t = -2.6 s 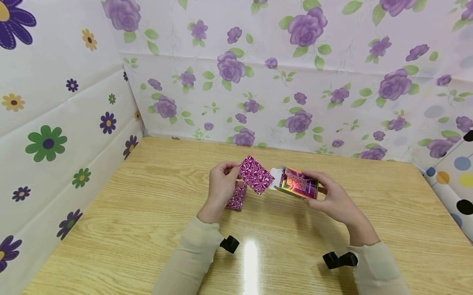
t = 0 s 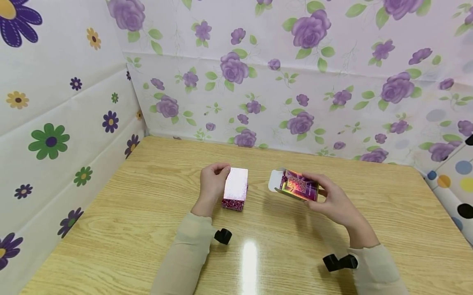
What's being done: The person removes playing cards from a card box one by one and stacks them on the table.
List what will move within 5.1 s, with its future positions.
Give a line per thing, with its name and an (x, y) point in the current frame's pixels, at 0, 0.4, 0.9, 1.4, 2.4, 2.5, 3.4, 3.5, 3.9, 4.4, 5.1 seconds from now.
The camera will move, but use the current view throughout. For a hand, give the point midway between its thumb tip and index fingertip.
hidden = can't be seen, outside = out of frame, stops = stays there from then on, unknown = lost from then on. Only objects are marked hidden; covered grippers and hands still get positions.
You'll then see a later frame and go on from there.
pink patterned playing card: (236, 184) (236, 187) (235, 189) (235, 190) (235, 193) stops
left hand: (227, 166) (227, 169) (227, 171) (226, 171) (226, 176) (226, 176) (226, 178) stops

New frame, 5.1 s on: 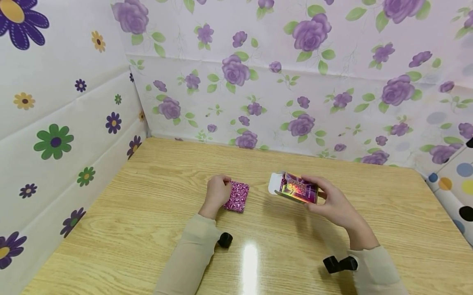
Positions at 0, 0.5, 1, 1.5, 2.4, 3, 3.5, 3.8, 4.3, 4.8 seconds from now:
left hand: (228, 181) (229, 177) (233, 173) (238, 172) (241, 171) (244, 171) (247, 171) (249, 172) (255, 175) (260, 176)

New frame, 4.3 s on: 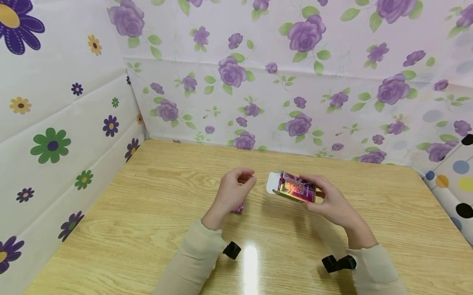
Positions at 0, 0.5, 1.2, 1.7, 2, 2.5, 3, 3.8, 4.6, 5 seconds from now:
left hand: (253, 175) (258, 176) (265, 180) (265, 181) (267, 183) (268, 188) stops

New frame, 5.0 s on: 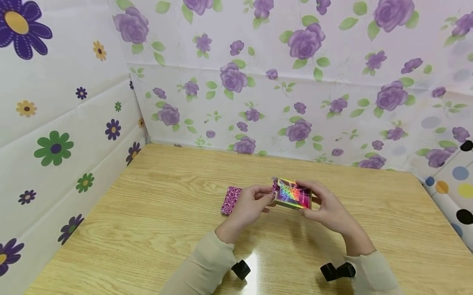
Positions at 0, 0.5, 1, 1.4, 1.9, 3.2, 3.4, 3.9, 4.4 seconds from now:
pink patterned playing card: (276, 187) (274, 188) (273, 186) (272, 185) (272, 184) (269, 183) stops
left hand: (270, 191) (267, 188) (263, 185) (261, 184) (259, 183) (253, 181) (253, 180) (249, 179) (248, 178)

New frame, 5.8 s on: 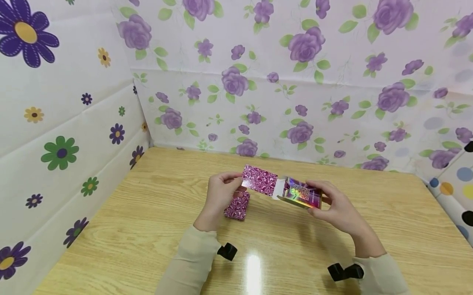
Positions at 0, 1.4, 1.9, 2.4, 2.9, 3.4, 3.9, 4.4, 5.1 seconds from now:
pink patterned playing card: (259, 180) (251, 184) (246, 189) (243, 191) (239, 193) (237, 195) (237, 197) (236, 199) (236, 202)
left hand: (240, 176) (234, 175) (233, 176) (232, 175) (231, 174) (230, 177) (229, 178) (228, 181) (228, 185)

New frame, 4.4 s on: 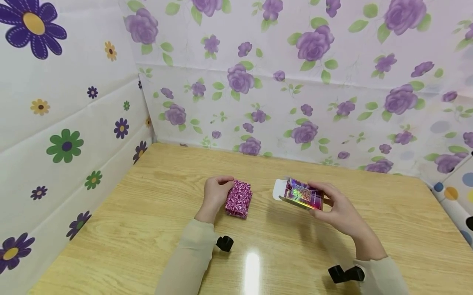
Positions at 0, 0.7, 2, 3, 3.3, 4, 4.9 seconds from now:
left hand: (232, 179) (232, 183) (230, 186) (231, 183) (232, 182) (241, 178) (250, 178)

